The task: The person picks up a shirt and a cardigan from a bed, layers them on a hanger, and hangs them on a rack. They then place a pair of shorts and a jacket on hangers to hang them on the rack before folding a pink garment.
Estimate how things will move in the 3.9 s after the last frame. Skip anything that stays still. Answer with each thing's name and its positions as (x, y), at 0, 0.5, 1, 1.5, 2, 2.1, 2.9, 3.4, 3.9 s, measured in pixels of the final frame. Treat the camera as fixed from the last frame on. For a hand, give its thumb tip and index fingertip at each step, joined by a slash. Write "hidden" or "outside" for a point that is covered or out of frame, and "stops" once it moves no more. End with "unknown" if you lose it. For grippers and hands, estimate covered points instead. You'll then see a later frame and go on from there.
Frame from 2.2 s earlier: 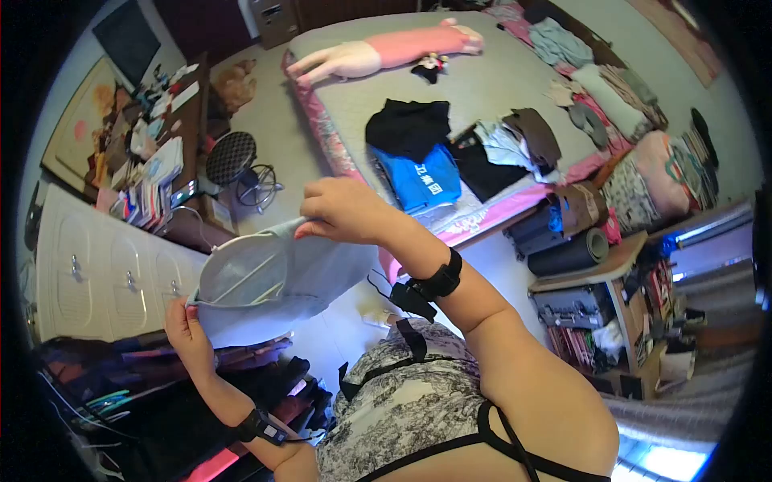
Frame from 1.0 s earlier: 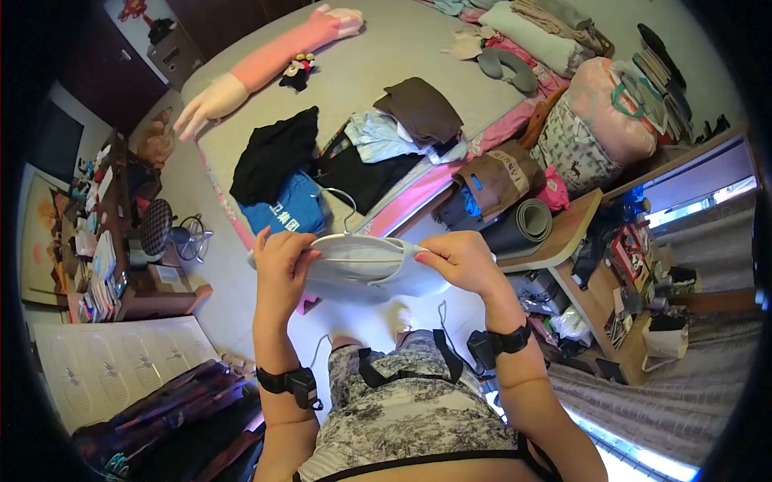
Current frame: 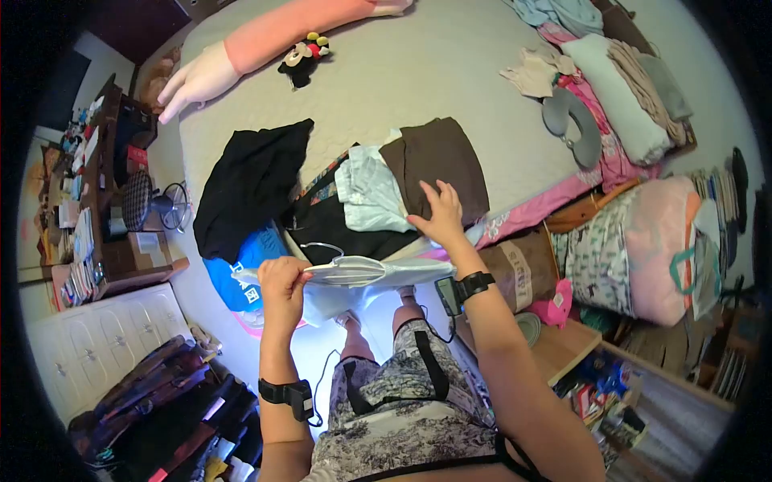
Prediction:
light blue buttoned shirt: (380, 280) (398, 227) (406, 226) (402, 229) (402, 229) (403, 228) (413, 224) (399, 230) (397, 234)
white plastic hanger: (344, 261) (364, 238) (382, 240) (385, 246) (387, 246) (388, 245) (395, 235) (382, 245) (377, 250)
folded brown garment: (439, 163) (448, 150) (495, 143) (503, 150) stops
folded cream garment: (393, 137) (393, 137) (393, 137) (432, 143) (431, 136) (447, 139) (497, 152) stops
pink cardigan: hidden hidden hidden hidden (429, 170) (429, 170) (435, 155) (435, 165) (437, 165)
left hand: (310, 273)/(306, 272) (337, 246)/(336, 245) (359, 244)/(358, 242) (360, 249)/(359, 248) (363, 250)/(361, 248) (363, 248)/(361, 247) (369, 237)/(367, 235) (355, 251)/(353, 250) (352, 256)/(350, 254)
right hand: (411, 219)/(423, 183) (459, 166)/(459, 145) (484, 159)/(503, 144) (430, 196)/(433, 164) (439, 174)/(436, 154) (463, 165)/(462, 153) (437, 201)/(441, 172) (474, 178)/(469, 175) (485, 167)/(474, 164)

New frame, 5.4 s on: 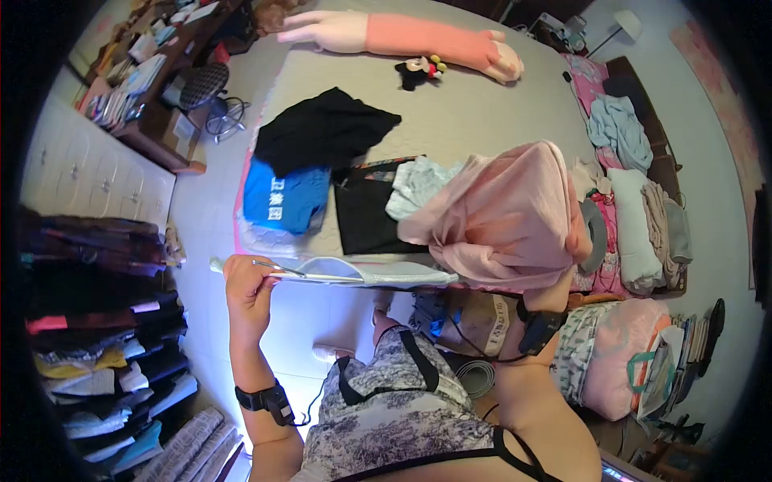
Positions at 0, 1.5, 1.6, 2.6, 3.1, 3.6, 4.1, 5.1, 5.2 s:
light blue buttoned shirt: (368, 274) (84, 343) (77, 335) (65, 344) (57, 354) (55, 318) (58, 338) (51, 288) (51, 284)
white plastic hanger: (311, 275) (70, 370) (66, 363) (49, 308) (37, 302) (44, 293) (41, 296) hidden hidden
pink cardigan: (507, 217) (48, 290) (44, 285) (39, 310) hidden hidden (41, 331) hidden hidden
left hand: (278, 276)/(276, 276) (71, 380)/(68, 379) (67, 374)/(64, 373) (56, 333)/(50, 313) (72, 308)/(69, 298) (48, 313)/(48, 307) (54, 318)/(45, 311) (58, 348)/(55, 340) (47, 340)/(43, 334)
right hand: (572, 241)/(539, 164) (48, 276)/(46, 245) (46, 276)/(43, 247) (44, 297)/(43, 302) unknown

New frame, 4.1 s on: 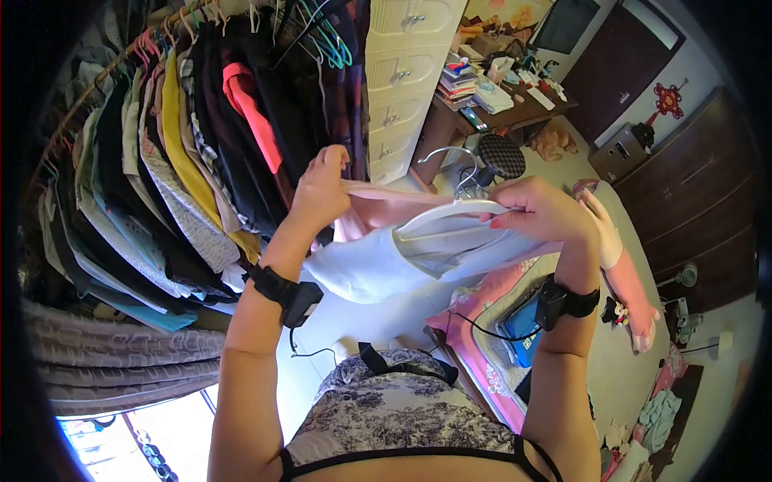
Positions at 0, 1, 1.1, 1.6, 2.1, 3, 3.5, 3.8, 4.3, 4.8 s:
light blue buttoned shirt: (398, 263) (474, 229) (482, 230) (477, 241) (465, 251) (425, 220) (380, 201) (367, 205) (364, 241) (379, 222)
white plastic hanger: (458, 207) (502, 147) (505, 149) (518, 165) (470, 155) (399, 147) (345, 103) (359, 105) (344, 121) (350, 118)
pink cardigan: (380, 207) (375, 193) (380, 206) (379, 215) (380, 239) (503, 195) (453, 180) (447, 172) (433, 208) (452, 198)
left hand: (336, 182)/(342, 159) (343, 243)/(344, 225) (324, 197)/(327, 180) (326, 155)/(327, 136) (361, 168)/(381, 157) (315, 171)/(320, 157) (276, 155)/(274, 141) (279, 155)/(280, 140) (264, 162)/(269, 146) (273, 154)/(277, 139)
right hand: (498, 226)/(491, 217) (519, 182)/(524, 179) (520, 183)/(531, 183) (526, 192)/(540, 194) (511, 204)/(516, 152) (524, 170)/(527, 160) (485, 206)/(490, 182) (471, 168)/(499, 123) (482, 158)/(474, 147) (510, 144)/(509, 131)

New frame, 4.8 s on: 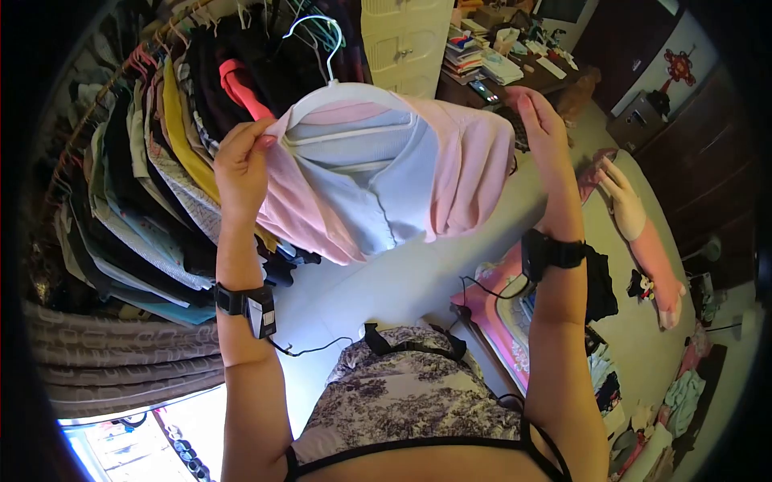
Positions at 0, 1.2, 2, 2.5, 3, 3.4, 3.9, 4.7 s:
light blue buttoned shirt: (380, 193) (365, 210) (360, 69) (276, 39) hidden hidden hidden hidden
white plastic hanger: (335, 92) (361, 120) (343, 11) outside outside outside outside hidden
pink cardigan: (452, 163) (464, 223) (417, 165) (337, 110) (313, 107) (306, 84) (289, 115) (289, 115)
left hand: (268, 137)/(270, 122) (309, 130)/(313, 117) (297, 71)/(289, 64) (216, 84)/(222, 76) (263, 70)/(273, 61) (268, 77)/(282, 70) (279, 66)/(253, 50) (460, 207)/(472, 196)
right hand: (511, 105)/(509, 92) (447, 173)/(443, 175) (404, 76)/(389, 58) (297, 38)/(293, 26) (257, 29)/(258, 23) (243, 25)/(251, 20) (274, 27)/(278, 24) (440, 200)/(444, 197)

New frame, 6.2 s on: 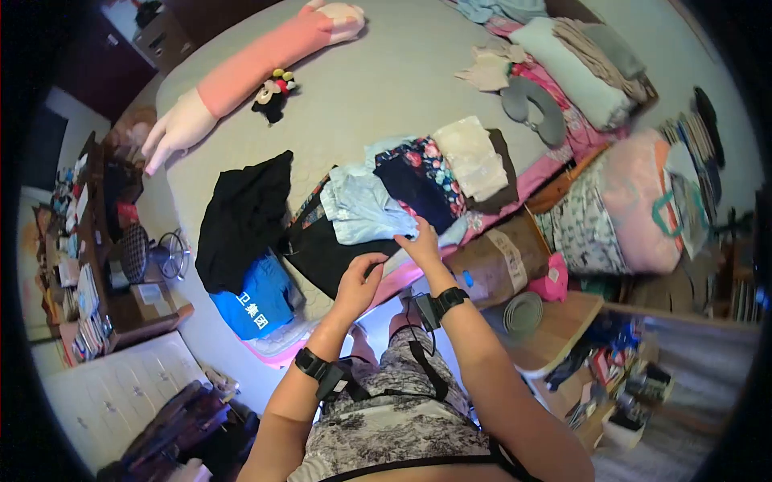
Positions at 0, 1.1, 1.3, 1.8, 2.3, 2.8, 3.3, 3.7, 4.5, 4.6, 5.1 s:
navy and floral garment: (420, 181) (373, 231) (319, 273) (244, 411) (232, 459) (185, 459) (182, 467) (174, 459) (181, 475) stops
left hand: (380, 269)/(383, 259) (375, 251)/(341, 234) (272, 308)/(273, 292) (218, 474)/(210, 459) outside (180, 481)/(174, 473) outside outside outside outside outside
right hand: (396, 237)/(417, 216) (365, 251)/(356, 240) (322, 288)/(314, 278) (255, 418)/(250, 391) (215, 464)/(205, 459) (154, 460)/(158, 471) (165, 474)/(164, 471) (146, 459)/(149, 462) (138, 465)/(142, 465) (135, 463)/(140, 464) outside

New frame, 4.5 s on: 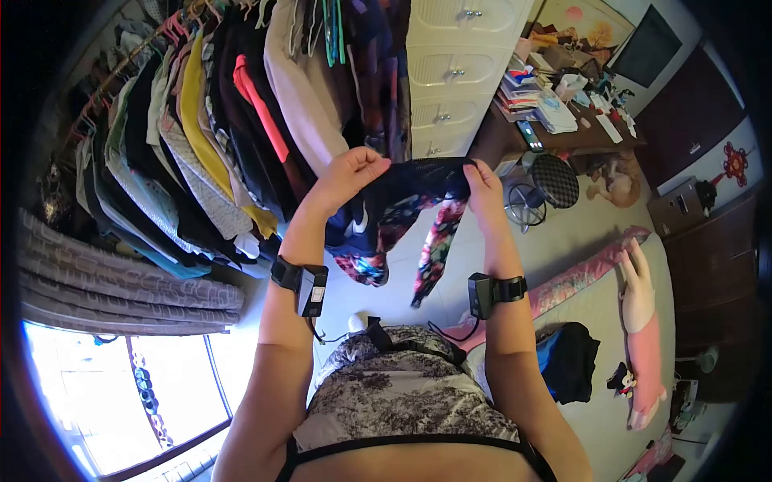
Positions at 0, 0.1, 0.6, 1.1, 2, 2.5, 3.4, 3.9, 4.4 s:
navy and floral garment: (398, 211) (401, 207) (419, 226) (395, 189) (289, 127) (337, 116) (407, 150) (416, 153) (437, 142)
white wire hanger: hidden hidden hidden (310, 12) outside (373, 17) (497, 136) (468, 120) (482, 125)
left hand: (389, 170)/(383, 169) (390, 188)/(384, 172) (406, 191)/(411, 179) (348, 161)/(348, 157) (303, 110)/(311, 89) (344, 85)/(350, 72) (401, 97)/(410, 92) (415, 102)/(423, 95) (413, 85)/(424, 77)
right hand: (468, 164)/(459, 167) (474, 161)/(464, 163) (422, 201)/(425, 160) (437, 119)/(431, 117) (302, 18)/outside (448, 56)/(437, 34) (586, 178)/(576, 157) (542, 152)/(533, 135) (553, 153)/(550, 144)

